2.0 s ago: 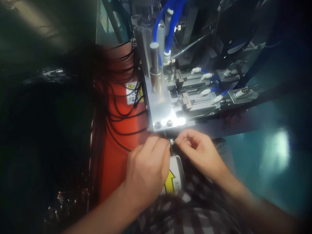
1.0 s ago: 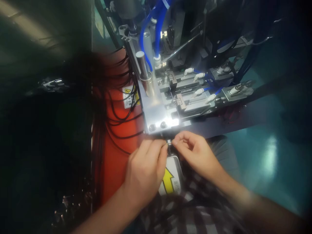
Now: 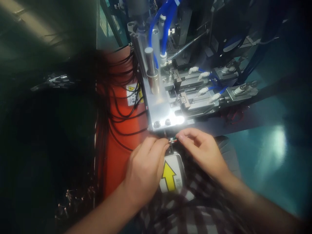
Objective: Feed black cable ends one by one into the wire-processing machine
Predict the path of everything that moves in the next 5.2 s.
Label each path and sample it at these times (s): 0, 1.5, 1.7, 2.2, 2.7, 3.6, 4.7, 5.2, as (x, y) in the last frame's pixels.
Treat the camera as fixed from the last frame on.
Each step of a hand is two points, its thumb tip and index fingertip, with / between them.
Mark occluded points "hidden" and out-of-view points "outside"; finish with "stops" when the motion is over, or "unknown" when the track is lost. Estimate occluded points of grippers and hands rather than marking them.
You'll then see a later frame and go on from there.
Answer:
left hand: (165, 146)/(168, 144) (166, 147)/(168, 145) (166, 147)/(168, 145) (163, 148)/(169, 143) (162, 149)/(166, 144) stops

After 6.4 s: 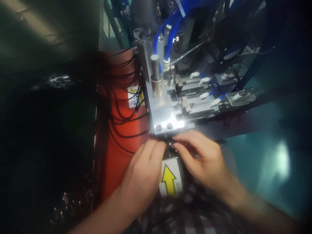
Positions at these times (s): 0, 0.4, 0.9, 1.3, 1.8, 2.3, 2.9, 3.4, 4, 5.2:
left hand: (161, 153)/(166, 151) (161, 153)/(166, 152) (160, 154)/(166, 153) (161, 155)/(168, 146) (164, 157)/(169, 147) (159, 156)/(168, 147) (158, 153)/(166, 148) (156, 158)/(164, 147) (157, 156)/(170, 145) (156, 156)/(169, 145)
right hand: (179, 144)/(174, 141) (175, 144)/(173, 145) (178, 142)/(177, 146) (176, 139)/(176, 145) (178, 138)/(176, 144) (175, 140)/(177, 146) (176, 138)/(178, 148) (176, 140)/(178, 148) (176, 139)/(180, 147) (176, 144)/(179, 150)

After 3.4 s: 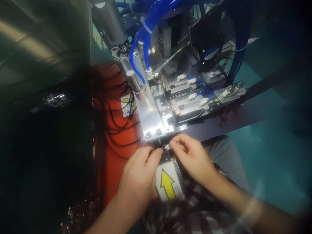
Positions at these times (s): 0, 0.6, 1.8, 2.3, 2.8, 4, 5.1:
left hand: (152, 164)/(160, 152) (154, 162)/(166, 148) (152, 162)/(165, 149) (155, 160)/(165, 149) (157, 158)/(162, 151) (155, 162)/(163, 151) (157, 162)/(163, 150)

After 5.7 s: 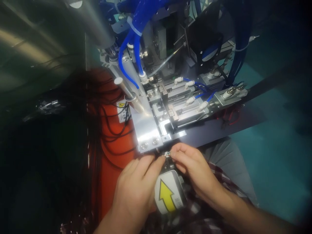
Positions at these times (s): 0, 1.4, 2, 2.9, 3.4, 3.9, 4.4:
black cable: (113, 163) (107, 167) (99, 169) (101, 169) (101, 169) stops
left hand: (151, 173)/(161, 158) (149, 171)/(159, 162) (147, 173)/(158, 168) (143, 173)/(156, 165) stops
right hand: (170, 152)/(174, 158) (167, 152)/(173, 160) (169, 153)/(176, 163) (170, 154)/(175, 162) (170, 158)/(175, 162) (170, 164)/(174, 169) (170, 160)/(175, 165)

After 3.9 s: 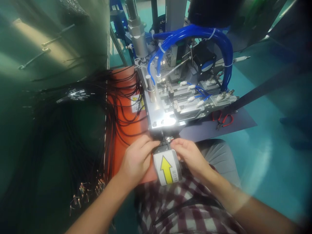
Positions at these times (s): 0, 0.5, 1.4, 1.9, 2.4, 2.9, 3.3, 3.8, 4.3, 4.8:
black cable: (121, 140) (122, 139) (116, 132) (118, 130) (115, 145) stops
left hand: (151, 146)/(160, 145) (150, 146)/(160, 144) (139, 146)/(140, 147) (130, 151)/(139, 148) (131, 160)/(139, 149) (130, 161)/(139, 149) (131, 161)/(141, 148) (130, 162)/(139, 149) stops
right hand: (171, 143)/(173, 148) (171, 139)/(175, 146) (169, 135)/(175, 143) (170, 136)/(175, 143) (171, 136)/(175, 144) (168, 137)/(174, 143) (171, 136)/(173, 142) (181, 148)/(169, 140) (179, 146)/(172, 146) (180, 144)/(171, 140)

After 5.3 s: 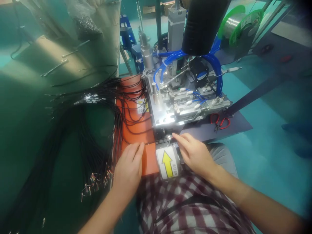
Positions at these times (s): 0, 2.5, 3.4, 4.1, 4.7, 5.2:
black cable: (124, 139) (144, 131) (135, 132) (135, 132) (135, 132) hidden
black cable: hidden hidden (115, 144) (122, 136) (119, 163) (129, 142)
left hand: (136, 156)/(144, 144) (133, 144)/(143, 136) (109, 130)/(116, 128) (121, 122)/(118, 119) (111, 129)/(117, 129) (167, 162)/(173, 163)
right hand: (182, 144)/(173, 135) (168, 210)/(164, 216) (111, 225)/(120, 208) (130, 220)/(133, 214) (141, 196)/(135, 187) (172, 160)/(171, 157)

